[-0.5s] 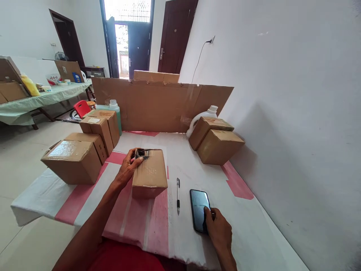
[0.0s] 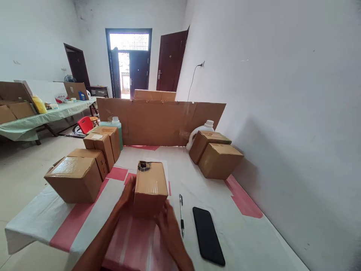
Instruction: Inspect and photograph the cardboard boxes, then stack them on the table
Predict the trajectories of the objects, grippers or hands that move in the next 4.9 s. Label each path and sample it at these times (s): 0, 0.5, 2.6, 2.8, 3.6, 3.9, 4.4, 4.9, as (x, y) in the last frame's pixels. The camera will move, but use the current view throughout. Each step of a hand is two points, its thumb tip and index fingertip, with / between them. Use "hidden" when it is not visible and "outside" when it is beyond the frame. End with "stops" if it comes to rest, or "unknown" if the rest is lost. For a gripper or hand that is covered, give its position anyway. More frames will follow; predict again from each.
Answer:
cardboard box with marked corner hole: (151, 189) (138, 212) (210, 172) stops
taped cardboard box with torn hole: (74, 179) (74, 179) (76, 180) (98, 181) (128, 191) (128, 194) (145, 170) (159, 198)
left hand: (136, 174)/(143, 176) (113, 204)/(118, 189) (55, 183)/(66, 180) (85, 203)/(86, 198) (104, 207)/(115, 203) (92, 213)/(108, 202) (135, 183)/(126, 166) (154, 181)/(153, 172)

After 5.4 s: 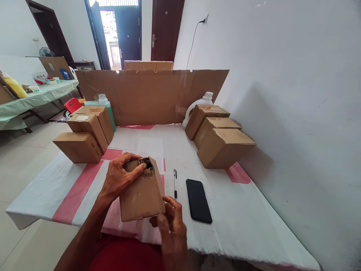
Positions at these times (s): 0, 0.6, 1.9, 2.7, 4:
black smartphone: (199, 200) (199, 200) (199, 200) (195, 197) (183, 230)
clear pen with black grip: (175, 184) (179, 191) (232, 192) hidden hidden
taped cardboard box with torn hole: (141, 190) (157, 203) (158, 203) (156, 206) (147, 214)
left hand: (145, 164)/(144, 161) (160, 167)/(163, 173) (161, 169)/(165, 174) (159, 171)/(161, 178) (158, 177)/(161, 185)
right hand: (163, 211)/(162, 198) (184, 181)/(184, 189) (201, 183)/(201, 185) (193, 203)/(204, 203) (192, 205)/(162, 216)

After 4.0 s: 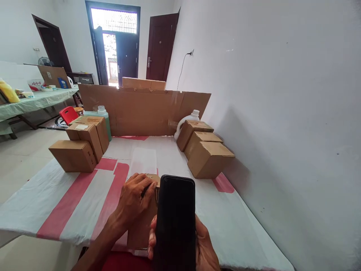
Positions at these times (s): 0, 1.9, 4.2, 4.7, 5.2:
black smartphone: (175, 222) (180, 199) stops
taped cardboard box with torn hole: (142, 218) (139, 194) (224, 177) stops
flat cardboard box with circled hole: (73, 156) (73, 156) (88, 158) (115, 175) (124, 173)
left hand: (153, 182)/(155, 191) (109, 192)/(118, 190) (80, 167)/(78, 164) (103, 197)/(102, 186) (109, 198)/(102, 180)
right hand: (182, 206)/(157, 217) (158, 200)/(167, 185) (98, 172)/(102, 163) (135, 193)/(137, 181) (148, 179)/(149, 168)

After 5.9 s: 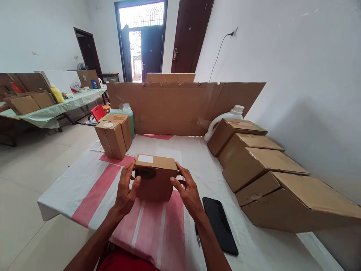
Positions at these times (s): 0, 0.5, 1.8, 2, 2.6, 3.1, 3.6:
black smartphone: (220, 224) (220, 224) (220, 224) (220, 224) (220, 224) (220, 224) (215, 217)
clear pen with black grip: (197, 235) (197, 235) (191, 211) (225, 221) (196, 216) (194, 193) (188, 203)
flat cardboard box with circled hole: (155, 178) (152, 188) (157, 241) (158, 242) (159, 244) (158, 241) (156, 241)
left hand: (137, 175)/(135, 160) (140, 179)/(133, 166) (150, 225)/(139, 190) (151, 230)/(140, 189) (152, 231)/(142, 191) (151, 223)/(139, 191) (149, 221)/(138, 191)
right hand: (172, 175)/(174, 161) (163, 187)/(160, 183) (194, 224)/(196, 231) (194, 210)/(193, 211) (172, 211)/(171, 215) (189, 199)/(194, 208) (210, 221)/(220, 221)

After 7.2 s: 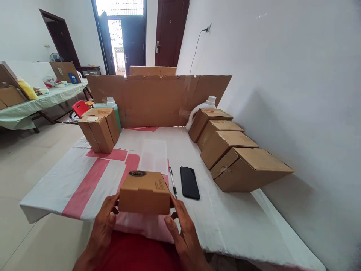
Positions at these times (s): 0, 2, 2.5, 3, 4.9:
flat cardboard box with circled hole: (145, 193) hidden (255, 190) stops
narrow cardboard box with white label: (96, 134) hidden (127, 154) (119, 168) (142, 201)
right hand: (166, 215)/(168, 193) (118, 156)/(120, 148) (137, 173)/(139, 163) (129, 204)/(126, 185) (143, 174)/(146, 162)

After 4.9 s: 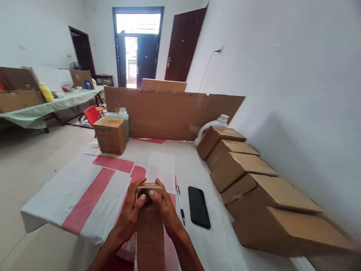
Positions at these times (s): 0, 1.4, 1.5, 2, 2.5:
clear pen with black grip: (180, 204) (194, 199) (213, 201) (189, 205) (174, 190)
narrow cardboard box with white label: (150, 226) (155, 241) (156, 242) (154, 244) (152, 240)
left hand: (142, 192)/(144, 179) (161, 218)/(157, 185) (162, 220)/(158, 186) (163, 220)/(157, 188) (156, 213)/(150, 184)
right hand: (151, 192)/(154, 178) (189, 198)/(187, 203) (194, 197)/(190, 195) (168, 207)/(165, 208) (172, 196)/(175, 202)

